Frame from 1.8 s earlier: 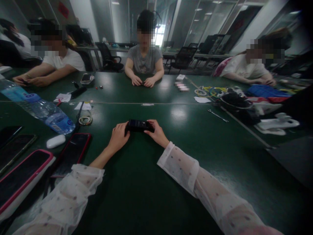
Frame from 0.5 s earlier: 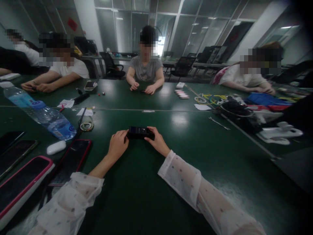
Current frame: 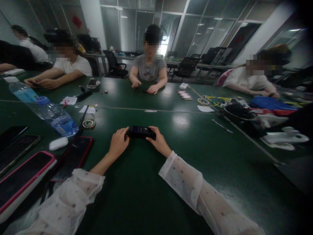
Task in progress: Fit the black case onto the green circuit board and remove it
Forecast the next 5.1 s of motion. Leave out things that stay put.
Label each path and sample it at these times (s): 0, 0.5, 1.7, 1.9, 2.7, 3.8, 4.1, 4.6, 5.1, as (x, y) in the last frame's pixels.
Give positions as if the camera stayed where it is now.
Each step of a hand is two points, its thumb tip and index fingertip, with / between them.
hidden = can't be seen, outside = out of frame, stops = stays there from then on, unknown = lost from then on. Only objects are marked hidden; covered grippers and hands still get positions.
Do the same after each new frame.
black plastic case: (143, 133) (143, 132) (143, 132) (144, 131) (157, 124) (158, 127) (151, 126) (144, 130) (143, 133)
right hand: (147, 138)/(149, 127) (147, 138)/(149, 126) (147, 138)/(148, 127) (147, 138)/(149, 128) (159, 131)/(165, 124) (160, 131)/(165, 124) (153, 133)/(158, 123) (148, 137)/(149, 126) (147, 138)/(148, 128)

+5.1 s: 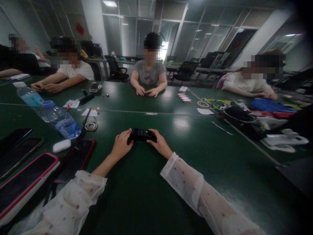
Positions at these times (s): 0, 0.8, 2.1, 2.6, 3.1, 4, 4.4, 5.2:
black plastic case: (144, 135) (144, 135) (157, 129) (156, 129) (156, 125) (146, 131) (145, 132) (144, 135)
right hand: (148, 141)/(149, 130) (148, 141)/(149, 130) (158, 134)/(164, 128) (155, 134)/(162, 127) (157, 132)/(163, 125) (150, 137)/(152, 126) (149, 138)/(151, 127) (148, 141)/(149, 130)

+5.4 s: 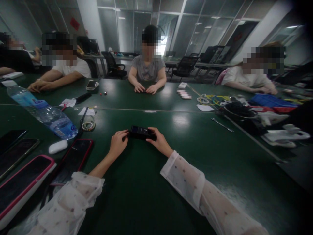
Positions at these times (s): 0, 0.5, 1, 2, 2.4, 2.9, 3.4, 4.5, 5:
black plastic case: (143, 133) (145, 132) (155, 124) (155, 123) (145, 129) (145, 129) (143, 133) stops
left hand: (126, 136)/(130, 133) (126, 136)/(130, 130) (128, 137)/(131, 133) (128, 137)/(131, 133) (128, 137)/(131, 133) (127, 137)/(129, 127) (127, 136)/(130, 128) (129, 137)/(135, 129) (129, 139)/(138, 132)
right hand: (147, 139)/(148, 129) (148, 138)/(150, 128) (157, 131)/(163, 124) (156, 131)/(163, 123) (150, 136)/(152, 125) (149, 136)/(151, 125) (147, 139)/(148, 129) stops

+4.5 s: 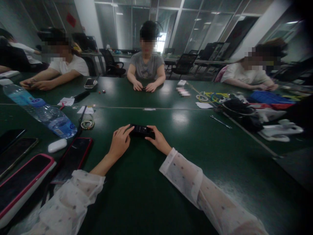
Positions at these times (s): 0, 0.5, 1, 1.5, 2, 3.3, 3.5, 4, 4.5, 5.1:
black plastic case: (142, 131) (142, 131) (142, 131) (142, 131) (145, 127) (157, 125) (157, 125) (152, 121) (144, 127) (143, 128)
left hand: (128, 135)/(134, 127) (128, 137)/(137, 130) (127, 136)/(133, 126) (124, 134)/(129, 131) (125, 135)/(130, 128) (128, 136)/(131, 132) (131, 136)/(130, 132) (131, 136)/(131, 132) (130, 136)/(130, 132) (126, 132)/(128, 123)
right hand: (146, 138)/(147, 127) (146, 138)/(147, 127) (146, 138)/(147, 127) (147, 137)/(147, 126) (148, 134)/(151, 124) (157, 130)/(164, 123) (158, 130)/(163, 124) (154, 129)/(160, 121) (149, 134)/(152, 123) (148, 134)/(149, 123)

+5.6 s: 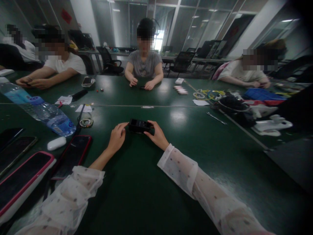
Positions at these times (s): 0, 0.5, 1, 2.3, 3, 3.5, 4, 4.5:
left hand: (124, 130)/(129, 123) (124, 130)/(130, 124) (127, 132)/(128, 121) (125, 132)/(129, 126) (125, 132)/(128, 125) (125, 132)/(129, 129) (125, 132)/(129, 128) (125, 132)/(129, 126)

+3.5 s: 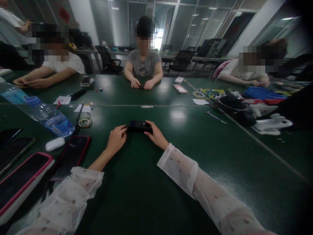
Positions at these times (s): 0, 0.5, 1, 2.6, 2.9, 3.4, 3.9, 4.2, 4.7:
black plastic case: (140, 127) (140, 127) (141, 126) (158, 123) stops
left hand: (124, 132)/(128, 129) (124, 132)/(128, 128) (124, 132)/(129, 126) (127, 134)/(130, 128) (129, 134)/(130, 129) stops
right hand: (145, 132)/(145, 121) (145, 133)/(146, 121) (145, 133)/(146, 122) (160, 129)/(166, 123) stops

